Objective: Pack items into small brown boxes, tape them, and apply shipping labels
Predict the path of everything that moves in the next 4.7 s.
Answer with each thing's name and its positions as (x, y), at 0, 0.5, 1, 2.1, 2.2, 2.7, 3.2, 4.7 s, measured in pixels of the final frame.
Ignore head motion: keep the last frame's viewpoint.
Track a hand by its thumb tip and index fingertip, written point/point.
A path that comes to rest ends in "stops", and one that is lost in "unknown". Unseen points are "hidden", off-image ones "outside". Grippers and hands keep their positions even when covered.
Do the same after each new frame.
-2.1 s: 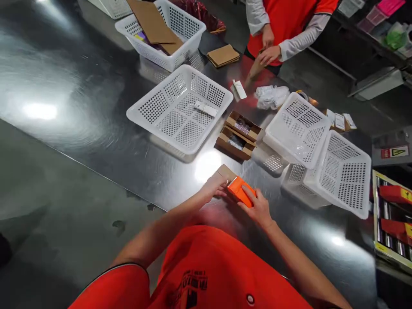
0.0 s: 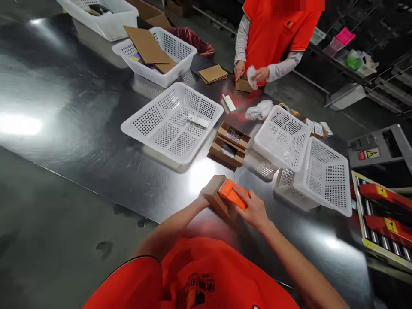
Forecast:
orange tape dispenser: (232, 194) (217, 189) (216, 182) (221, 191) (220, 192) (240, 233) (242, 248) (274, 258)
small brown cardboard box: (217, 196) (212, 197) (219, 203) (216, 197) (216, 198) (222, 198) (225, 213) (218, 261)
left hand: (214, 175)/(215, 181) (202, 195)/(216, 176) (209, 192)/(219, 181) (212, 182)/(218, 174) (213, 180)/(218, 174) (215, 184)/(219, 180) (223, 198)/(222, 189) (244, 246)/(243, 259)
right hand: (237, 206)/(235, 191) (215, 197)/(218, 185) (214, 189)/(217, 175) (219, 201)/(223, 187) (219, 200)/(222, 186) (242, 247)/(243, 230) (241, 266)/(243, 246) (291, 240)/(279, 218)

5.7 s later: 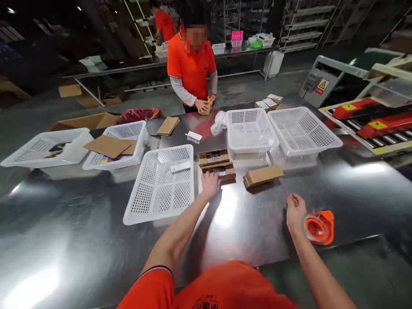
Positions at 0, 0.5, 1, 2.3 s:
orange tape dispenser: (319, 227) (319, 227) (317, 223) (273, 242)
small brown cardboard box: (220, 175) (234, 220) (250, 228) (257, 226)
left hand: (223, 181)/(224, 176) (229, 222)/(232, 220) (241, 212)/(239, 197) (244, 200)/(246, 203)
right hand: (288, 194)/(290, 193) (228, 227)/(233, 207) (320, 226)/(330, 227) (273, 256)/(274, 237)

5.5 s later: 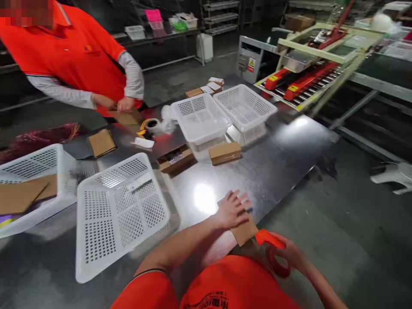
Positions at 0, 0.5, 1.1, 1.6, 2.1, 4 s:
orange tape dispenser: (274, 250) (260, 228) (244, 202) (244, 205) (240, 211) (251, 217)
small brown cardboard box: (241, 223) (227, 166) stops
small brown cardboard box: (176, 160) (178, 159) (223, 206) (230, 209) (228, 209) hidden
left hand: (244, 216)/(247, 203) (188, 161)/(177, 143) (221, 214)/(225, 198) (227, 207)/(228, 190) (219, 193)/(227, 198) unknown

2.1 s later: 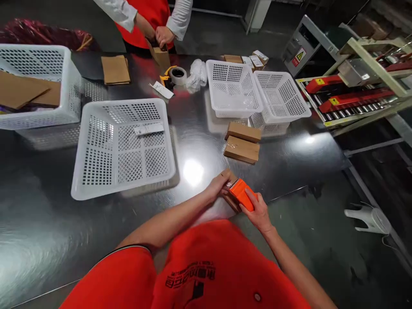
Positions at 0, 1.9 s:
orange tape dispenser: (243, 194) (251, 203)
right hand: (242, 204)/(245, 190) (253, 213)/(255, 197)

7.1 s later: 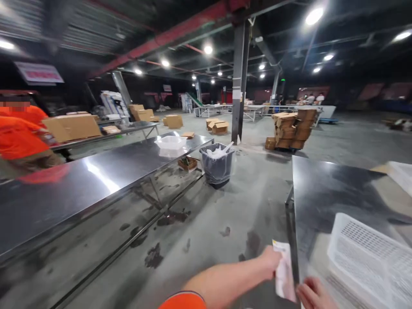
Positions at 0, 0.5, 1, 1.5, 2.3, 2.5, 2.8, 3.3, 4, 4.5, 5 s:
strip of white shipping labels: (283, 270) (298, 271) (311, 277) (324, 284) outside outside outside outside outside outside outside
left hand: (290, 253)/(287, 256) (294, 263)/(298, 264) unknown

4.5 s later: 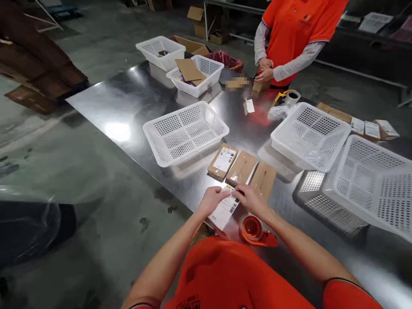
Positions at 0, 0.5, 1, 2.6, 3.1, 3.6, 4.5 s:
strip of white shipping labels: (223, 209) (224, 201) (214, 211) (202, 241) (213, 228) (213, 205) (215, 223)
white shipping label: hidden (239, 171) (224, 176) (240, 175) (241, 167) stops
left hand: (231, 193)/(222, 198) (228, 191)/(226, 194) (224, 192)/(223, 193) (219, 231)/(224, 225) (223, 219)/(223, 223) (213, 191)/(214, 194) (217, 210)/(211, 215)
right hand: (232, 191)/(234, 195) (244, 162)/(247, 159) (232, 166)/(235, 150) (246, 167)/(250, 170) (245, 167)/(249, 157) (226, 166)/(231, 155) (225, 201)/(228, 206)

